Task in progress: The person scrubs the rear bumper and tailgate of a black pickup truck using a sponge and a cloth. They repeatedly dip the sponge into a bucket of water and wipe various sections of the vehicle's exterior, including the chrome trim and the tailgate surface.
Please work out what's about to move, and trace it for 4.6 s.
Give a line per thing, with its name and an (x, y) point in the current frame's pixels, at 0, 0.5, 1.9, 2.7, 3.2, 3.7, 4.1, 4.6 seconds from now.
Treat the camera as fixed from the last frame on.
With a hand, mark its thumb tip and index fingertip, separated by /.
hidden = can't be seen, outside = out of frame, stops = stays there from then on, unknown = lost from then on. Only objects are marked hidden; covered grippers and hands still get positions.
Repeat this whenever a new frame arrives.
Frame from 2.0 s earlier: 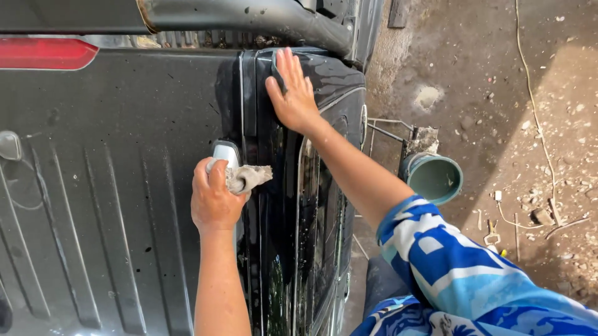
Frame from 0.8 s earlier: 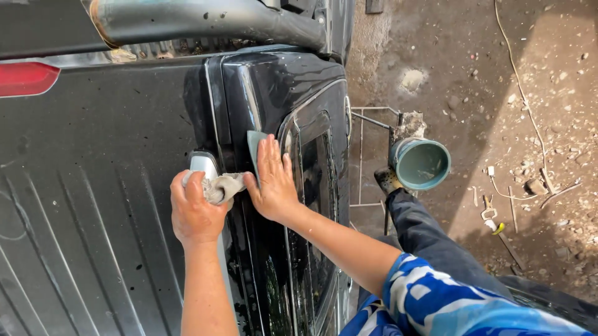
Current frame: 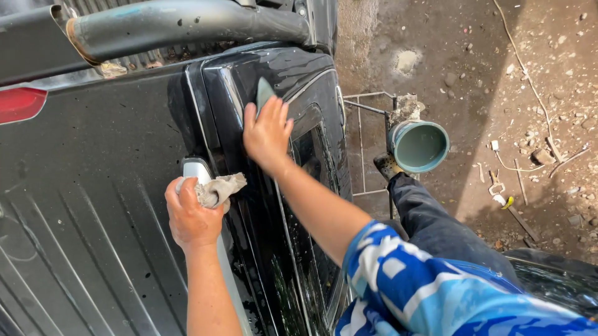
gray-green sanding pad: (265, 95) (254, 121) (213, 81) hidden hidden (213, 68) (221, 71) (214, 77)
right hand: (246, 115)/(273, 101) (243, 139)/(266, 113) (222, 114)/(215, 80) (228, 61)/(228, 53) (221, 66)/(218, 55) (209, 74)/(207, 58) (213, 73)/(210, 61) (203, 82)/(205, 60)

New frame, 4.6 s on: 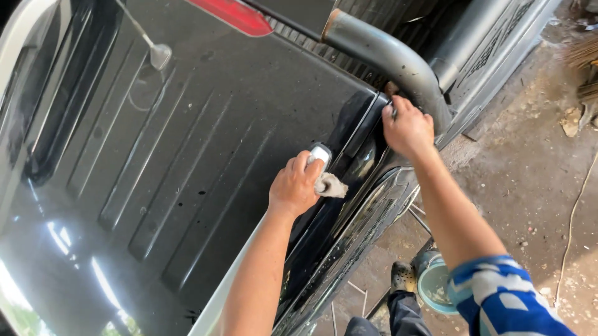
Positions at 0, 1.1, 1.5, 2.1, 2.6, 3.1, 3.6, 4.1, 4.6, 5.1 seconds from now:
gray-green sanding pad: (392, 110) (354, 173) (324, 225) (286, 292) outside outside outside outside outside outside
crumpled beige cloth: (330, 186) (325, 183) (319, 227) outside outside outside outside hidden hidden hidden
left hand: (313, 188)/(318, 163) (320, 187)/(318, 166) (322, 231)/(305, 221) outside outside outside outside outside outside outside
right hand: (386, 107)/(394, 95) (352, 186)/(354, 157) (339, 192)/(346, 165) (276, 300)/(278, 266) outside outside outside outside outside outside

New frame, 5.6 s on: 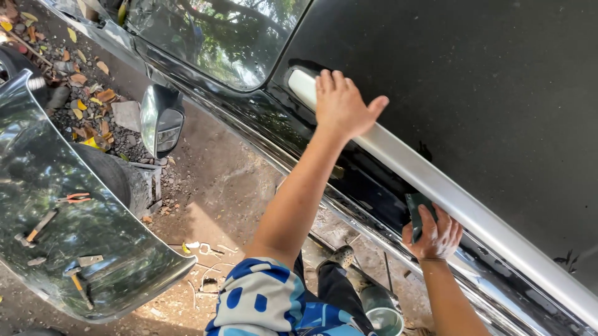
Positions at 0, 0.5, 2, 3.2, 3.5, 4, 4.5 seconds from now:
gray-green sanding pad: (419, 212) (416, 211) (409, 333) (385, 317) (381, 317) (385, 322) (391, 330)
left hand: (385, 95)/(340, 74) (383, 114)/(371, 83) (385, 312)/(391, 303) (389, 319)/(385, 319) (384, 325)/(385, 321) outside/(380, 329) outside/(396, 330)
right hand: (412, 220)/(423, 206) (410, 222)/(423, 205) outside outside outside outside outside

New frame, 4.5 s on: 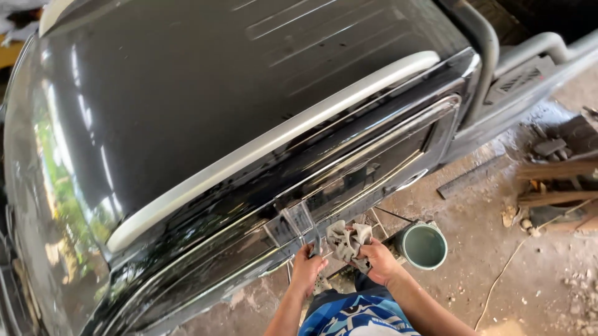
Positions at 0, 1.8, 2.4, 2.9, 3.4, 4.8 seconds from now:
gray-green sanding pad: (313, 248) hidden (316, 80) (331, 77) (332, 75) (343, 74)
crumpled beige cloth: (349, 243) (429, 246) (411, 84) (460, 56) (350, 106) (385, 92)
right hand: (358, 251)/(347, 233) (438, 249)/(432, 243) (408, 99)/(410, 89) (444, 73)/(448, 59) (356, 116)/(356, 112) (373, 112)/(370, 105)

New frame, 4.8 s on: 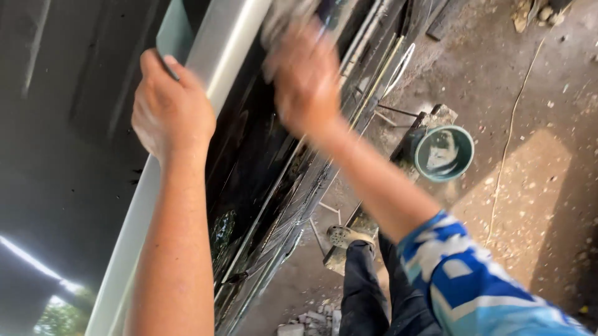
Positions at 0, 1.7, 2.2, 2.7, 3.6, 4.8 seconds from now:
gray-green sanding pad: (175, 35) hidden hidden hidden (260, 193) (213, 275)
crumpled beige cloth: (290, 19) (441, 158) (445, 157) (484, 81) (251, 115) (271, 117)
right hand: (292, 76)/(276, 67) (431, 156)/(448, 151) (453, 157)/(446, 150) (529, 75)/(502, 65) (265, 121)/(245, 112) (267, 119)/(267, 115)

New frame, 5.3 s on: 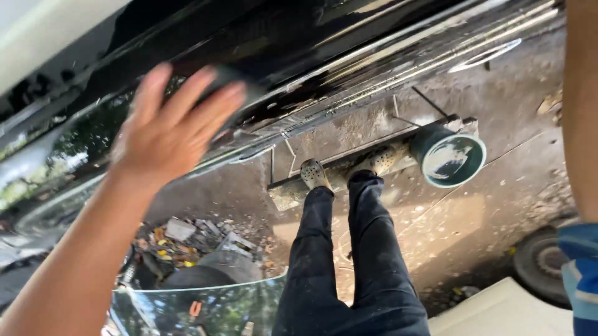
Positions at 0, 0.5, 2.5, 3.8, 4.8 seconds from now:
gray-green sanding pad: (227, 86) (350, 21) (123, 138) (46, 146) outside
left hand: (220, 120)/(245, 96) (315, 60)/(349, 32) (183, 147)/(141, 130) (35, 136)/(35, 163) (19, 157)/(48, 153)

